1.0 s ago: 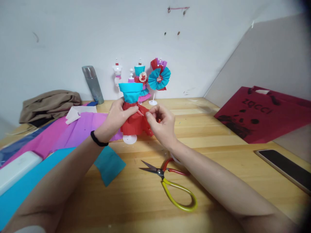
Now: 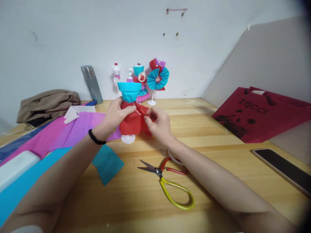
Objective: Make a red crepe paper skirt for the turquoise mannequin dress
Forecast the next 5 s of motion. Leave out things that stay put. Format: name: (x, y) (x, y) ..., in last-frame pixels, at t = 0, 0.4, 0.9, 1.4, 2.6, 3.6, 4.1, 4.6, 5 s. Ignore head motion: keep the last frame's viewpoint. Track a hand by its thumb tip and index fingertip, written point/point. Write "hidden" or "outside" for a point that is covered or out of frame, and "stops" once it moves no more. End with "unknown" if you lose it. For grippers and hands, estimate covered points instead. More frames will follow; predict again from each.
left hand: (138, 106)/(136, 103) (137, 107)/(135, 104) (137, 107)/(136, 103) (135, 105)/(133, 99) (140, 107)/(138, 100) (139, 107)/(137, 99) (139, 107)/(141, 98) (137, 106)/(139, 99) (138, 108)/(135, 97)
right hand: (147, 117)/(147, 117) (144, 118)/(142, 118) (145, 113)/(146, 115) (139, 110)/(138, 111) (142, 109)/(139, 110) (142, 109)/(137, 109) (142, 108)/(136, 106) (140, 113)/(141, 112) (145, 114)/(146, 115)

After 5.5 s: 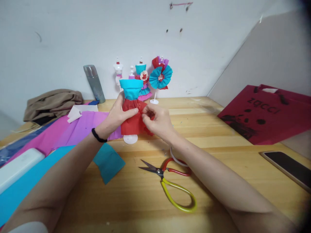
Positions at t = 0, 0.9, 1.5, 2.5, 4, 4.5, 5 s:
small mannequin with turquoise bodice and red crepe skirt: (132, 109) (131, 110) (133, 112) (154, 104) (150, 107) stops
left hand: (140, 108)/(135, 93) (140, 110)/(134, 94) (137, 107)/(134, 101) (136, 122)/(139, 134) (147, 131)/(137, 136) (148, 132)/(138, 137) (147, 131)/(135, 136)
right hand: (144, 116)/(145, 117) (143, 116)/(144, 118) (137, 104)/(137, 96) (151, 88)/(159, 98) (151, 106)/(152, 101) (150, 104)/(155, 105) unknown

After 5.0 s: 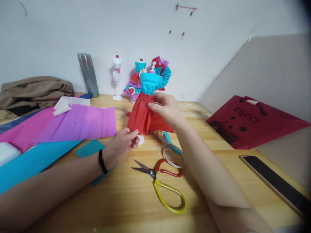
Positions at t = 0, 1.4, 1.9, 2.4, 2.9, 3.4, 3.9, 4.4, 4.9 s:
small mannequin with turquoise bodice and red crepe skirt: (148, 104) (147, 104) (146, 108) (136, 104) (137, 102) stops
thin roll of white double-sided tape: (174, 156) (174, 156) (174, 156) (174, 156) (174, 156) (174, 156) (174, 156) (190, 162) (166, 152)
left hand: (144, 130)/(130, 135) (144, 129)/(135, 133) (144, 133)/(136, 136) (135, 127)/(129, 128) (135, 127)/(129, 129) (132, 128)/(128, 129) (131, 128)/(132, 131) (132, 124)/(131, 142) (148, 132)/(150, 143)

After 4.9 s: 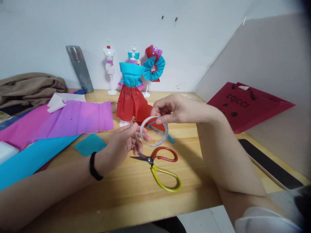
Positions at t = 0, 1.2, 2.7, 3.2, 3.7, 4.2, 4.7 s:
thin roll of white double-sided tape: (154, 131) (146, 128) (142, 130) (146, 130) (146, 129) (143, 133) (138, 133)
left hand: (142, 121)/(146, 132) (134, 123)/(135, 130) unknown
right hand: (151, 126)/(157, 123) (157, 136)/(149, 132) (146, 133)/(143, 134) (150, 133)/(149, 138) (155, 130)/(139, 129) unknown

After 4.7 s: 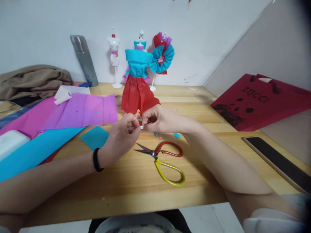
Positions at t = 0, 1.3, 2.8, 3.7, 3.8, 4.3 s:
thin roll of white double-sided tape: (143, 126) (142, 127) (148, 126) (144, 127) (144, 128) (136, 128)
left hand: (138, 128)/(135, 129) (139, 130)/(136, 131) (146, 129)/(140, 137) (146, 134)/(144, 140) (145, 134)/(141, 142) (131, 136)/(132, 143)
right hand: (146, 129)/(147, 130) (144, 130)/(147, 129) (150, 125)/(144, 122) (151, 130)/(150, 129) (151, 131)/(151, 129) (147, 136)/(149, 129)

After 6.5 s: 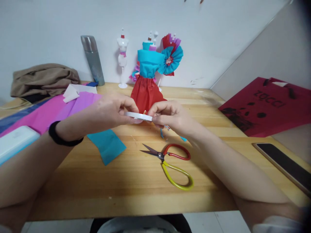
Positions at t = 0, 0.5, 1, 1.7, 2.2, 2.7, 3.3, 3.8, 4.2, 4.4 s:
thin roll of white double-sided tape: (138, 116) (128, 123) (134, 124) (140, 118) (140, 119) (139, 119) (139, 122) (140, 121) (139, 116) (138, 120)
left hand: (140, 120)/(135, 119) (131, 111)/(120, 118) (142, 120)/(127, 124) (129, 122)/(130, 126) (135, 123)/(126, 129) (125, 112)/(123, 119) (132, 122)/(127, 130) (133, 115)/(131, 120) (132, 106)/(124, 110) (135, 112)/(128, 117)
right hand: (150, 121)/(150, 121) (155, 132)/(141, 127) (145, 130)/(142, 132) (150, 120)/(149, 122) (147, 122)/(144, 123) (145, 122)/(147, 124) (148, 126)/(154, 131) (144, 120)/(150, 122) (155, 110)/(147, 111) (153, 121)/(150, 116)

